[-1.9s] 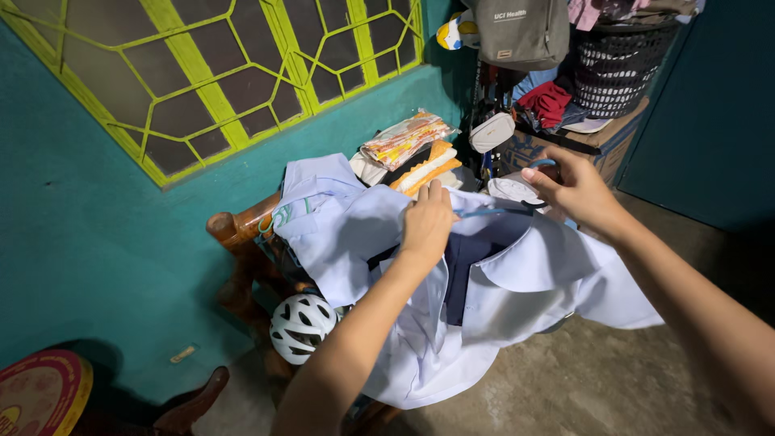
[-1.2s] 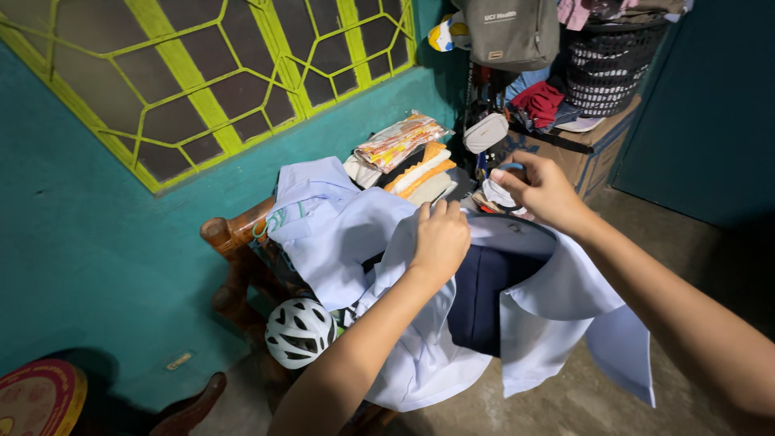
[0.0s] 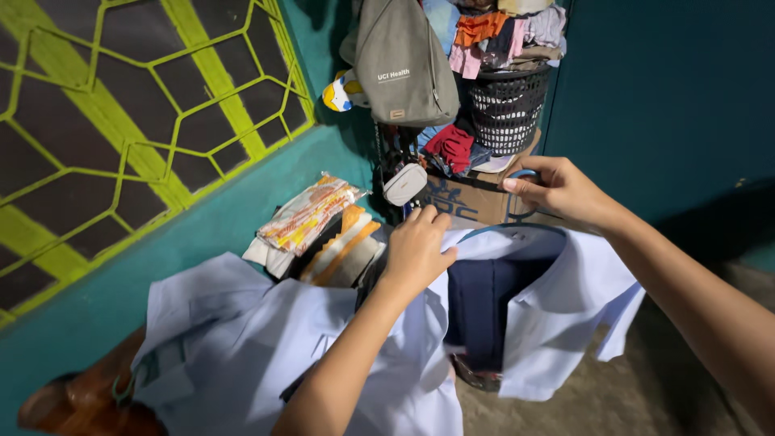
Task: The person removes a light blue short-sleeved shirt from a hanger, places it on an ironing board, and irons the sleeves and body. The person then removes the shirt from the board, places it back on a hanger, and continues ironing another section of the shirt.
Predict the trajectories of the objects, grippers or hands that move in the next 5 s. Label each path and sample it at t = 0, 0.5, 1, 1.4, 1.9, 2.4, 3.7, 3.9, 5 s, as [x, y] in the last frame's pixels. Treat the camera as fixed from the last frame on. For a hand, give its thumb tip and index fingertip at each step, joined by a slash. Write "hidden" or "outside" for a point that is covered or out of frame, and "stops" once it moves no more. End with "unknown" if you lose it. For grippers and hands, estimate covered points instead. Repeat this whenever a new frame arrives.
pale round-collared blouse: [533, 303] [514, 227] [506, 193] [504, 163] [510, 162] [506, 155] [458, 174] [456, 185] [441, 177]
blue plastic hanger: [515, 218] [505, 135] [497, 94] [499, 84] [507, 74] [504, 65] [434, 107] [441, 120] [437, 118]
left hand: [453, 248]/[443, 231] [474, 186]/[455, 182] [454, 213]/[446, 217] [499, 194]/[489, 199] [441, 132]/[437, 125] [439, 131]/[433, 130] [400, 158]/[394, 166] [401, 172]/[392, 183] [408, 241]/[395, 233]
right hand: [507, 184]/[505, 192] [492, 126]/[494, 132] [484, 79]/[487, 87] [485, 74]/[486, 80] [486, 70]/[484, 77] [473, 62]/[473, 72] [451, 128]/[454, 127] [457, 143]/[459, 144] [457, 217]/[452, 194]

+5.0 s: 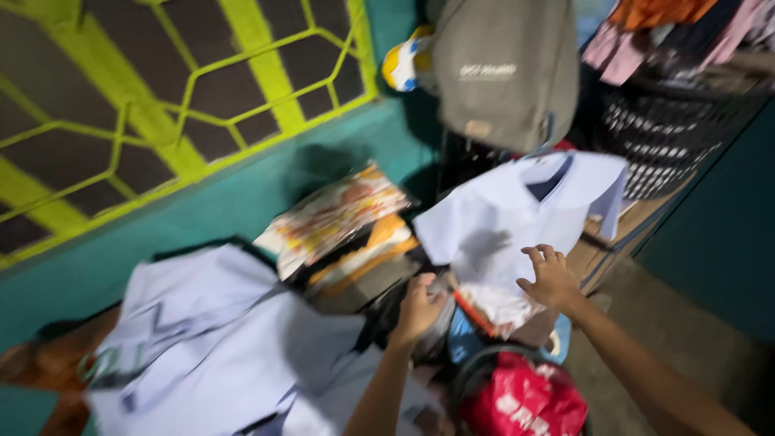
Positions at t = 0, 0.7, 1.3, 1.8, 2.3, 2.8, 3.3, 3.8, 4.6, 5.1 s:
light blue short-sleeved shirt: [212, 345] [212, 345] [212, 345] [212, 345] [212, 345] [250, 343] [263, 341] [244, 347] [438, 324] [624, 378]
green plastic hanger: [102, 363] [102, 363] [102, 363] [102, 363] [102, 363] [102, 363] [111, 361] [71, 323] [466, 250] [600, 243]
white uniform shirt: [339, 406] [339, 406] [339, 406] [339, 406] outside outside outside outside [378, 385] [378, 385]
left hand: [444, 294]/[432, 276] [301, 433]/[292, 415] outside outside outside [173, 403]/[164, 412] [193, 381]/[189, 386] [182, 337]/[182, 336] [552, 359]/[526, 330] [481, 255]/[470, 238]
right hand: [521, 284]/[525, 250] [383, 403]/[386, 367] outside outside/[331, 414] outside outside/[327, 419] outside/[313, 408] [321, 417]/[332, 389] [490, 289]/[510, 278] [648, 280]/[651, 256]

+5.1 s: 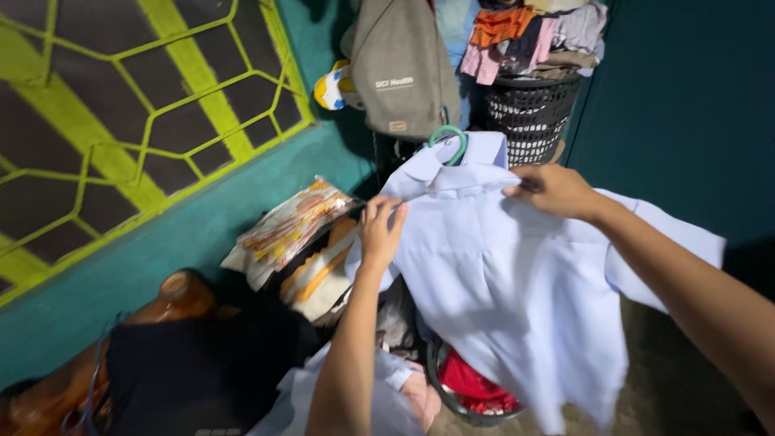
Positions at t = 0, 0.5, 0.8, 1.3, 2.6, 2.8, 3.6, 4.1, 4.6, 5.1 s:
light blue short-sleeved shirt: [521, 272] [490, 239] [476, 221] [542, 255] outside outside outside outside outside outside
green plastic hanger: [451, 151] [495, 106] [503, 105] [583, 151] [351, 374] [327, 341] [306, 394] stops
left hand: [405, 207]/[396, 199] [422, 172]/[414, 177] [422, 169]/[415, 172] [468, 220]/[455, 221] outside outside outside outside outside outside
right hand: [506, 191]/[509, 181] [550, 179]/[559, 155] [568, 178]/[569, 173] [561, 151]/[551, 145] [415, 289]/[413, 294] [410, 292]/[399, 298] [343, 397]/[352, 411] outside outside unknown

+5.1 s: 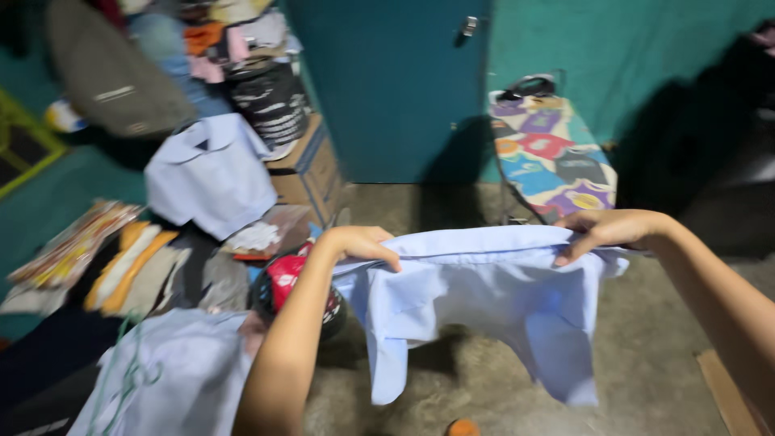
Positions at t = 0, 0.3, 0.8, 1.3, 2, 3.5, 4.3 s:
light blue short-sleeved shirt: [484, 291] [578, 292] [602, 255] [609, 227] [564, 220] [547, 201] [554, 224]
gray and black clothes iron: [529, 88] [529, 88] [529, 88] [529, 88] [529, 88] [529, 88] [532, 108]
left hand: [398, 269]/[406, 264] [487, 233]/[484, 233] [517, 218]/[516, 224] [543, 240]/[531, 240] [474, 187]/[466, 188] [539, 188]/[512, 177] [576, 171]/[551, 179]
right hand: [558, 266]/[551, 253] [646, 242]/[640, 241] [677, 210]/[667, 216] [700, 181]/[668, 183] [605, 158]/[592, 163] [573, 176]/[554, 161] [526, 111]/[521, 98]

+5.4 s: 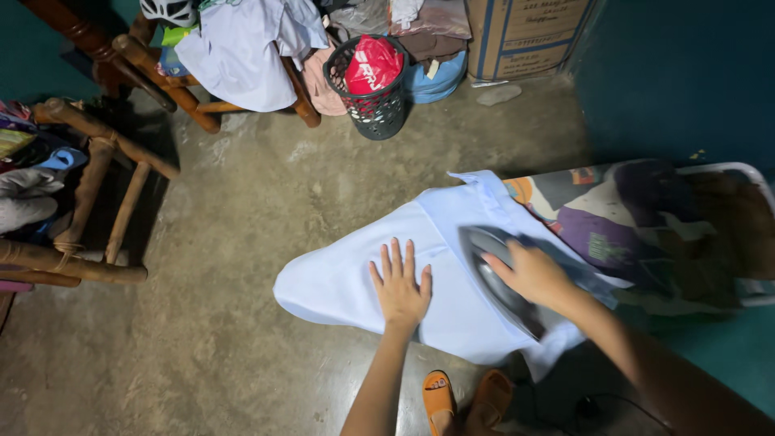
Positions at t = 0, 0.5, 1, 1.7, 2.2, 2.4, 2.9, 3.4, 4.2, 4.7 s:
gray and black clothes iron: [503, 279] [478, 239] [524, 291] [527, 293] [516, 265] [536, 293] [504, 251] [477, 218] [475, 220] [547, 299]
right hand: [488, 261]/[511, 259] [462, 215]/[485, 217] [511, 273]/[534, 274] [506, 269]/[527, 270] [487, 250]/[505, 234] [512, 278]/[525, 256] [473, 228]/[496, 222] [455, 201]/[473, 201] [449, 191]/[472, 192] [524, 279]/[550, 276]

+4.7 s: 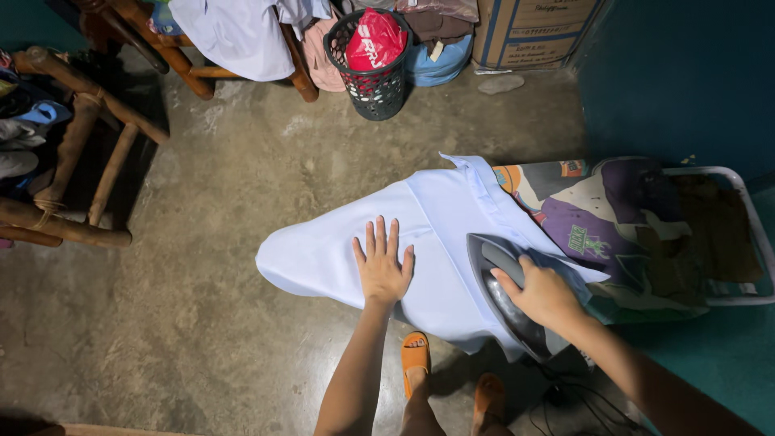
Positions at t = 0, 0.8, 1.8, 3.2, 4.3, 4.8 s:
gray and black clothes iron: [515, 294] [459, 216] [502, 259] [465, 221] [711, 272] [718, 253]
left hand: [410, 250]/[392, 221] [412, 251]/[394, 222] [412, 248]/[395, 220] [411, 252]/[392, 224] [468, 242]/[463, 222] [373, 255]/[355, 231]
right hand: [496, 273]/[522, 272] [438, 188]/[458, 193] [483, 250]/[506, 230] [441, 194]/[467, 195] [708, 244]/[734, 244] [616, 230]/[635, 208]

